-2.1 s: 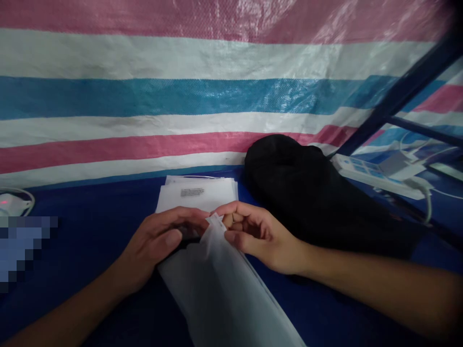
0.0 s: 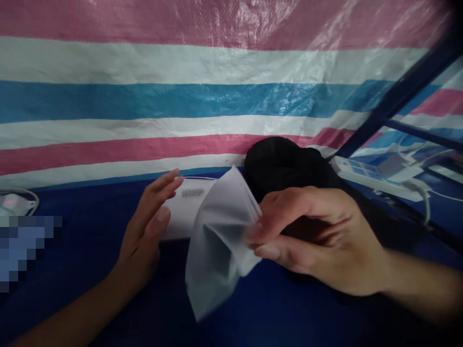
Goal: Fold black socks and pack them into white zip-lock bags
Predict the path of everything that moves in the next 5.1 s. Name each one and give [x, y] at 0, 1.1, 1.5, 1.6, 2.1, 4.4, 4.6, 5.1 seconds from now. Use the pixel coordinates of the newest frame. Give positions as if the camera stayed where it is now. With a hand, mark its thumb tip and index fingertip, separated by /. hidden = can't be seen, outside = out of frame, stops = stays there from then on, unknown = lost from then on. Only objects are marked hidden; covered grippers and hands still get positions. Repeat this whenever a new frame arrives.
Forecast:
translucent white zip-lock bag: [219, 241] [211, 208] [205, 203] [204, 202] [201, 217] [172, 198] [166, 195] [187, 191]
black sock with orange logo: [216, 258] [212, 213] [203, 209] [204, 207] [206, 211] [254, 173] [253, 173] [252, 176]
left hand: [169, 208]/[181, 182] [176, 208]/[172, 214] [169, 196]/[166, 192] [191, 210]/[178, 186] [203, 223]/[197, 193] [156, 186]/[153, 179] [149, 181]/[139, 165] [179, 201]/[168, 175]
right hand: [253, 263]/[251, 253] [250, 197]/[248, 199] [255, 184]/[252, 181] [254, 186]/[250, 183] [254, 227]/[230, 209] [259, 162]/[243, 163] [257, 165]/[244, 168] [254, 168]/[239, 173]

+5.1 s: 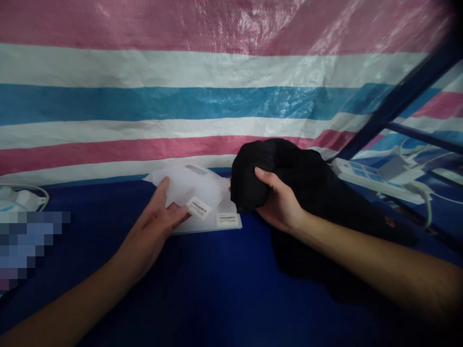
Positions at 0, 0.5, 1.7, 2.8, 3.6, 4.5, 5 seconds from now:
translucent white zip-lock bag: [190, 190] [192, 188] [195, 203] [197, 200] [193, 206] [193, 208] [173, 231]
black sock with orange logo: [252, 176] [246, 184] [240, 190] [236, 197] [238, 193] [250, 176] [230, 201]
stack of white zip-lock bags: [206, 220] [206, 220] [206, 220] [198, 215] [196, 218] [194, 217] [188, 229]
left hand: [182, 199]/[172, 175] [157, 189]/[189, 177] [170, 200]/[168, 200] [197, 227]/[196, 199] [204, 237]/[196, 199] [201, 236]/[206, 196] [211, 222]/[213, 185]
right hand: [254, 168]/[240, 173] [257, 178]/[235, 179] [236, 190]/[234, 193] [227, 208]/[235, 201] [234, 196]/[234, 196] [251, 168]/[244, 177] [221, 213]/[227, 195]

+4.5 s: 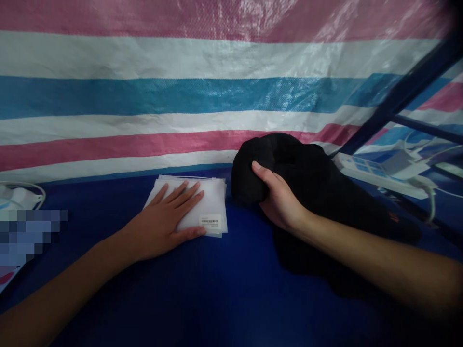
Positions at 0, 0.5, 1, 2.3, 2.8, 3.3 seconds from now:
translucent white zip-lock bag: [192, 204] [172, 229] stops
black sock with orange logo: [252, 172] [230, 197] [219, 205] [193, 187] [185, 196] [179, 197]
stack of white zip-lock bags: [194, 214] [188, 226] stops
left hand: [201, 233]/[205, 193] [211, 219]/[213, 181] [203, 192]/[205, 185] [152, 171]/[158, 165] [136, 174]/[137, 162] [124, 172]/[123, 161]
right hand: [252, 163]/[245, 172] [222, 209]/[227, 191] [232, 192]/[225, 196] [247, 178]/[247, 168] [241, 189]/[232, 186] [230, 192]/[236, 188]

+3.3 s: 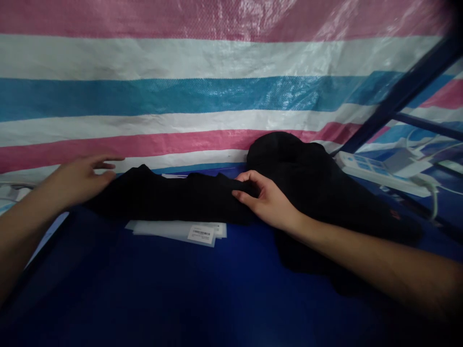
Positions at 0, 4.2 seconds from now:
black sock with orange logo: [181, 197] [186, 249]
left hand: [127, 172]/[125, 161] [195, 222]/[195, 227]
right hand: [232, 191]/[237, 187] [235, 264]/[219, 258]

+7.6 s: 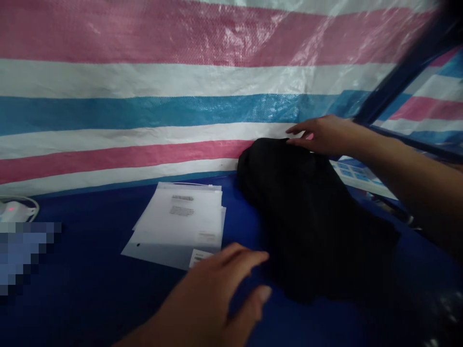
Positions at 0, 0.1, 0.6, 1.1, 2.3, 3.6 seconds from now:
translucent white zip-lock bag: [181, 220] [181, 220] [181, 217] [180, 217] [156, 218] [119, 208]
stack of white zip-lock bags: [177, 239] [177, 239] [171, 233] [170, 230] [152, 224] [116, 215]
left hand: [259, 296]/[271, 241] [221, 266]/[233, 231] [177, 244]/[186, 214] [173, 242]/[182, 215] [182, 262]/[192, 220] [149, 239]/[153, 220]
right hand: [288, 141]/[288, 133] [283, 139]/[285, 131] [248, 189]/[253, 166] [198, 202]/[199, 186] [189, 255]/[180, 223] [193, 229]/[189, 219]

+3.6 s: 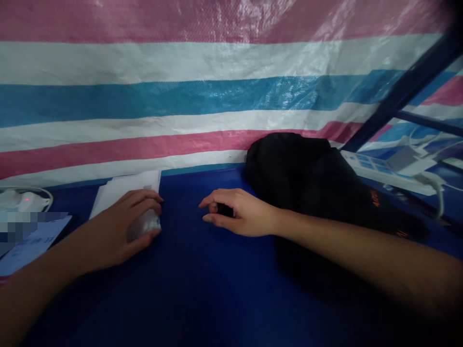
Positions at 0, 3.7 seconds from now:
translucent white zip-lock bag: [129, 200] [112, 210]
stack of white zip-lock bags: [126, 206] [110, 220]
left hand: [159, 230]/[163, 212] [175, 244]/[196, 239]

